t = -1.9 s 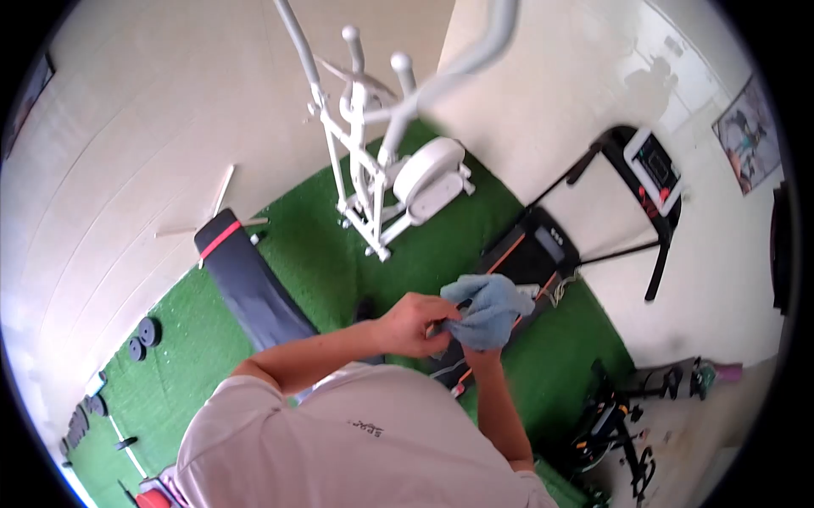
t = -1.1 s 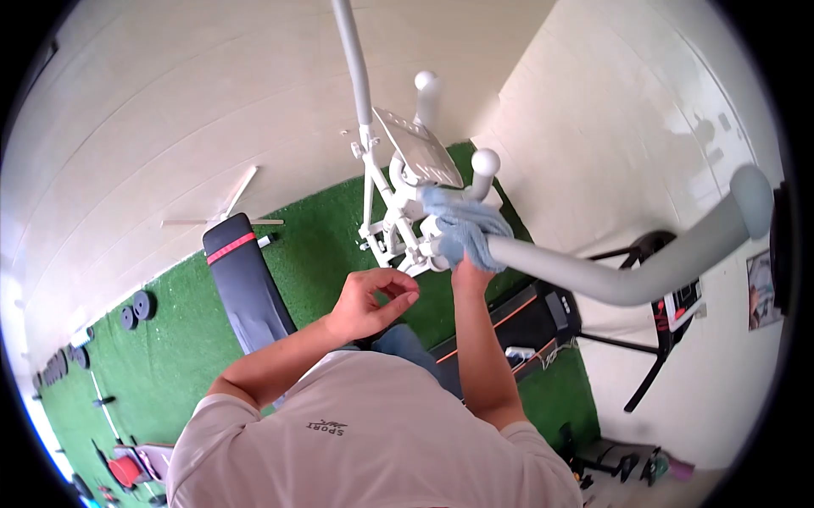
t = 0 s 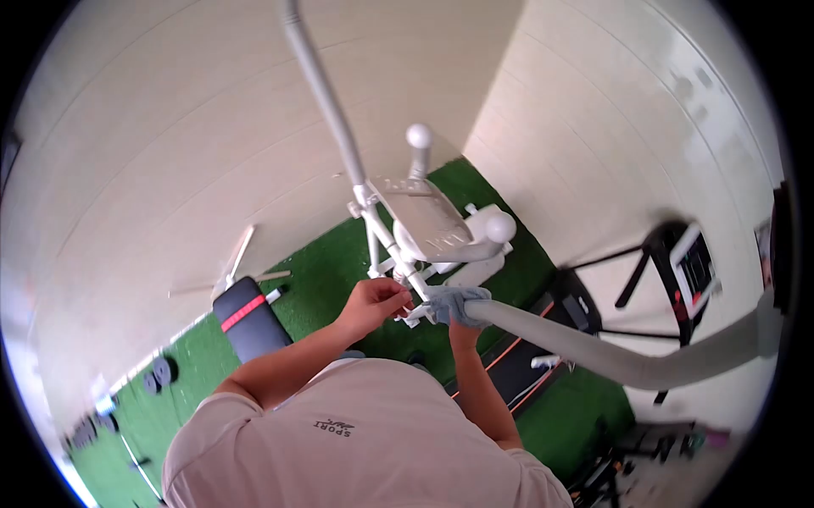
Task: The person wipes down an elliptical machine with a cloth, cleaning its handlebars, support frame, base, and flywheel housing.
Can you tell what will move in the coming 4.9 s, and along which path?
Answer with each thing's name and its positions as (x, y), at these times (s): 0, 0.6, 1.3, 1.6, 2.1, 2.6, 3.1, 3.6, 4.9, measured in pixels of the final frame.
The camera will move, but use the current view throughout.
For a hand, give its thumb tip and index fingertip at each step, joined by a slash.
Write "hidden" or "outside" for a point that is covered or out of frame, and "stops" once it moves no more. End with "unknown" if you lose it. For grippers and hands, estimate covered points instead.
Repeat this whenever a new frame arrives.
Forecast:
blue cleaning cloth: (455, 304) (594, 340) (721, 328) (737, 303) (725, 305) (525, 328) (461, 322) (437, 357) (289, 171)
left hand: (406, 292)/(409, 295) (464, 315)/(465, 317) (452, 317)/(455, 319) (453, 317)/(455, 319) (450, 329)/(452, 330) (449, 330)/(451, 333) (443, 339)/(443, 340) (409, 338)/(416, 340) (310, 147)/(315, 149)
right hand: (448, 294)/(464, 290) (600, 331)/(622, 330) (758, 329)/(773, 273) unknown

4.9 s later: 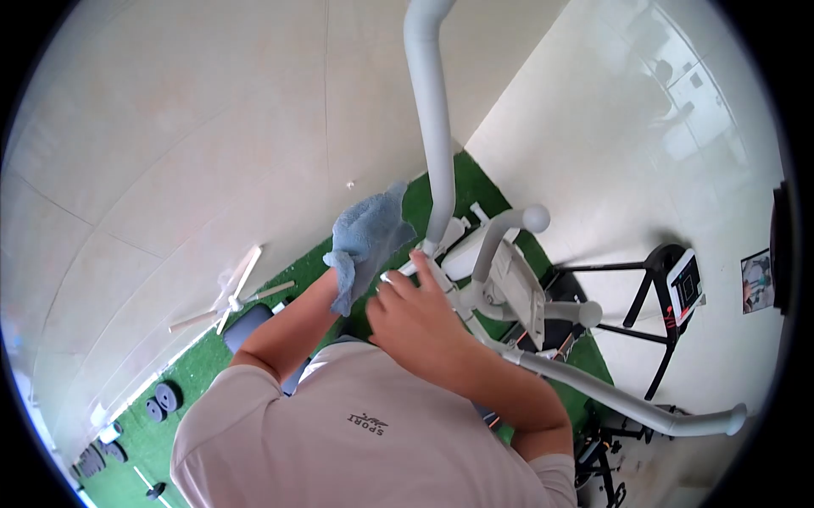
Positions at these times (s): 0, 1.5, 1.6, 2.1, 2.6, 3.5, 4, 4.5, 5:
blue cleaning cloth: (368, 240) outside outside outside outside (429, 242) (418, 263) (423, 268) (404, 263)
left hand: (398, 210)/(403, 211) outside outside outside outside (458, 231)/(442, 226) (442, 251)/(436, 239) (442, 252)/(431, 246) (429, 251)/(422, 249)
right hand: (385, 325)/(391, 309) (714, 405)/(721, 424) (713, 404)/(719, 423) (710, 402)/(717, 415) (712, 400)/(716, 416) (709, 400)/(714, 411) (707, 400)/(709, 410) (708, 401)/(716, 412) (707, 402)/(716, 413)

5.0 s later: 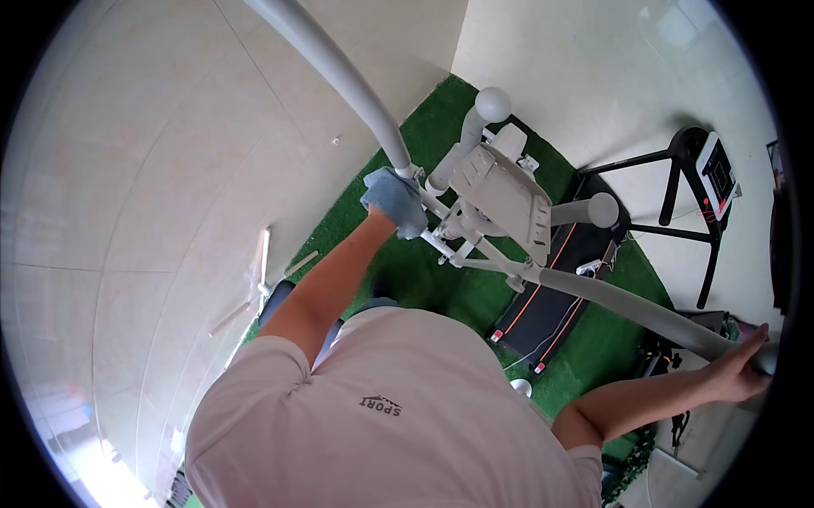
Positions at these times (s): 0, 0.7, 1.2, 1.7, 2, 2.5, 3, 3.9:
blue cleaning cloth: (394, 201) (379, 214) (372, 195) (424, 206) (426, 214) (488, 265) (463, 242) (446, 227)
left hand: (416, 181)/(409, 181) (403, 210)/(403, 203) (397, 206)/(399, 194) (426, 187)/(431, 184) (444, 192)/(440, 194) (507, 259)/(500, 259) (472, 225)/(471, 223) (466, 200)/(468, 189)

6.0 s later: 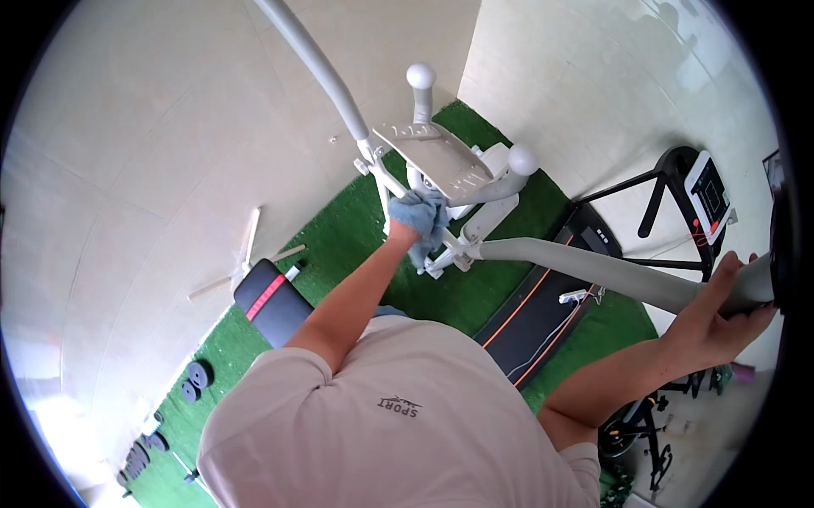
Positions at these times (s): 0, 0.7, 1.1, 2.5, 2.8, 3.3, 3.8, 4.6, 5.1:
blue cleaning cloth: (421, 218) (419, 179) (393, 171) (414, 227) (388, 149) (411, 89) (418, 74) (421, 92) (424, 119)
left hand: (434, 193)/(428, 205) (451, 163)/(440, 150) (420, 166)/(416, 150) (402, 182)/(413, 179) (402, 132)/(407, 130) (430, 83)/(436, 86) (439, 86)/(445, 79) (437, 93)/(436, 76) (435, 119)/(438, 111)

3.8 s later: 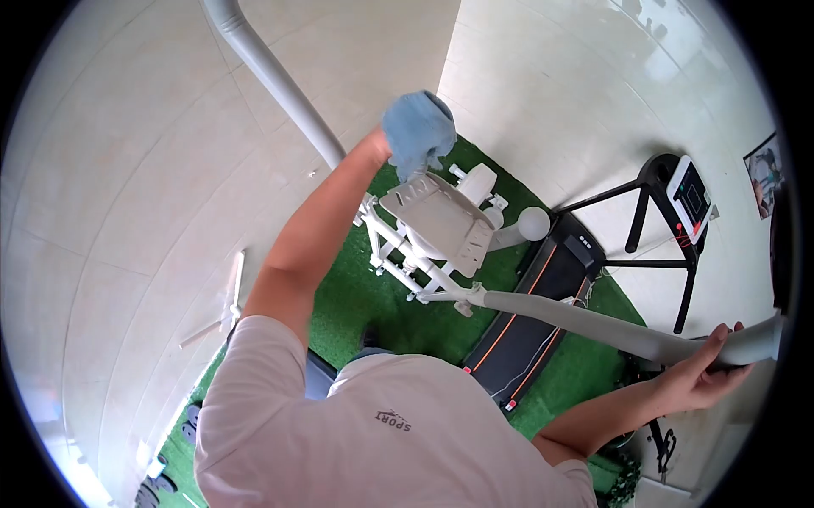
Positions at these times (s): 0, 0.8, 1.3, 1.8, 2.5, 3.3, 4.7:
blue cleaning cloth: (418, 130) (419, 145) (418, 167) (398, 231) (463, 267) (489, 341) (569, 328)
left hand: (442, 143)/(447, 134) (436, 147)/(434, 126) (430, 167)/(431, 156) (417, 221)/(416, 204) (491, 272)/(488, 260) (497, 347)/(492, 327) (568, 374)/(568, 348)
right hand: (729, 322)/(750, 333) (726, 324)/(749, 336) (727, 324)/(749, 336) (727, 326)/(751, 334) (709, 336)/(751, 341) (534, 340)/(529, 340) (565, 329)/(550, 319)

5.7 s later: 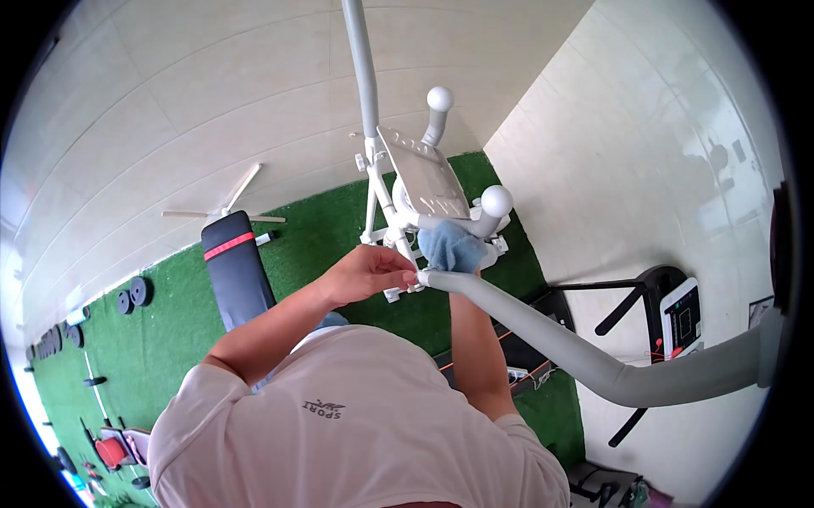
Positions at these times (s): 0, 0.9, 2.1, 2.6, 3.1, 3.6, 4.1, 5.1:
blue cleaning cloth: (452, 246) (495, 230) (458, 239) (458, 246) (437, 242) (489, 253) (441, 319) (337, 282)
left hand: (408, 274)/(413, 273) (374, 274)/(379, 273) (366, 266)/(369, 267) (382, 272)/(384, 272) (374, 274)/(377, 276) (363, 278)/(366, 279) (391, 306)/(391, 308) (338, 264)/(323, 256)
right hand: (439, 241)/(445, 220) (480, 200)/(488, 173) (456, 233)/(460, 219) (445, 250)/(448, 232) (422, 259)/(419, 237) (480, 259)/(483, 243) (420, 315)/(423, 306) (384, 263)/(386, 243)

